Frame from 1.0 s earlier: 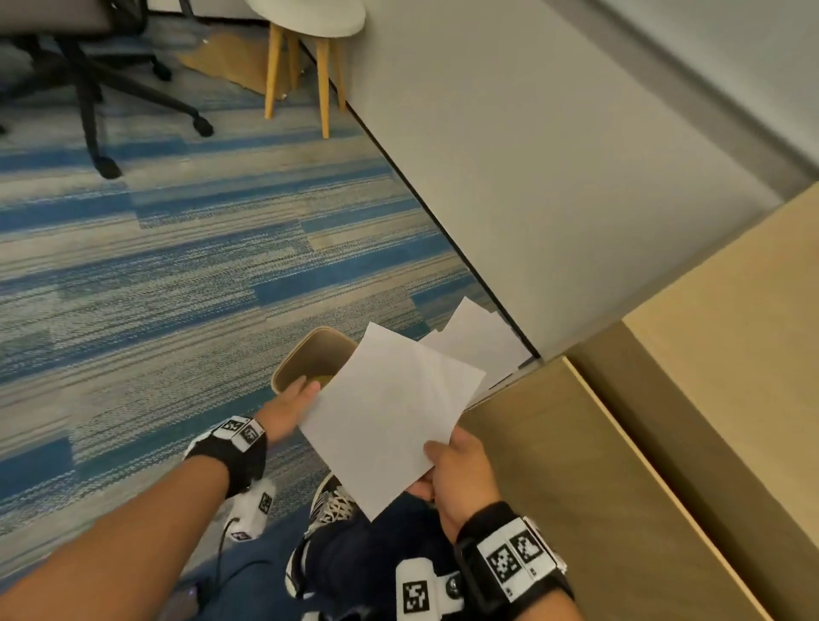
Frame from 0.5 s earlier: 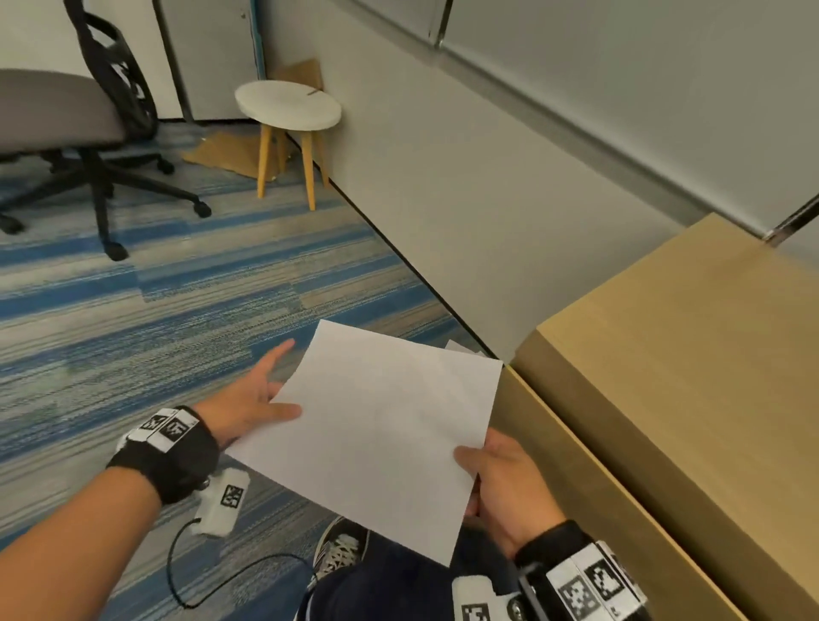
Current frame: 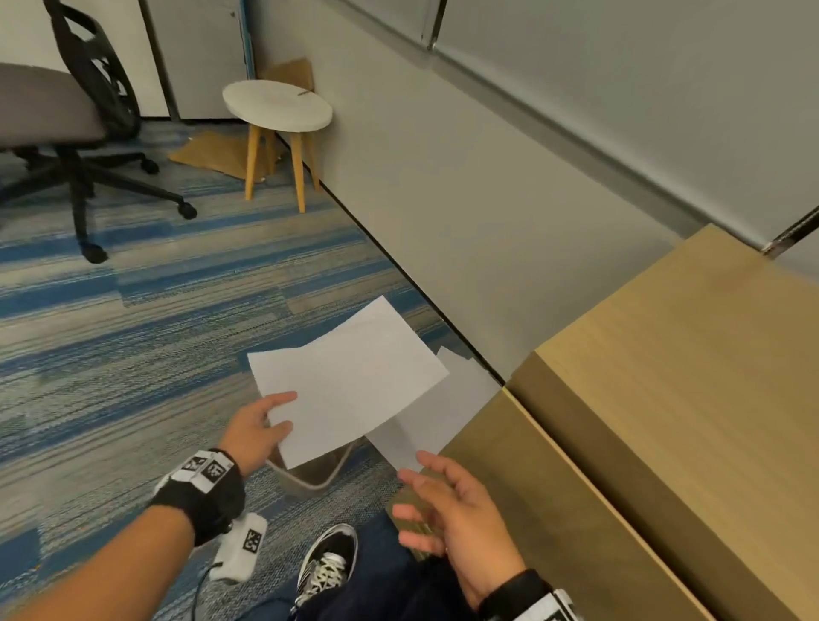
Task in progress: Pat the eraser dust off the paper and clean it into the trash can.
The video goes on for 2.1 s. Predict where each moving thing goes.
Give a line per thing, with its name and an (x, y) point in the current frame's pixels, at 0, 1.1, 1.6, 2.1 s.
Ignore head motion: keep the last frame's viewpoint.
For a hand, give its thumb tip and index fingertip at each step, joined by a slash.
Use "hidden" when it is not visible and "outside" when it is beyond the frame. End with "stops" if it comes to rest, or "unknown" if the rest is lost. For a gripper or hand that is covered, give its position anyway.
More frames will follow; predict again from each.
white sheet of paper: (346, 380) (455, 336) (644, 289) outside
left hand: (289, 426)/(300, 397) (418, 366)/(427, 326) (460, 342)/(497, 266) (710, 462)/(773, 434)
right hand: (413, 476)/(415, 454) (424, 479)/(427, 455) outside/(730, 361) outside

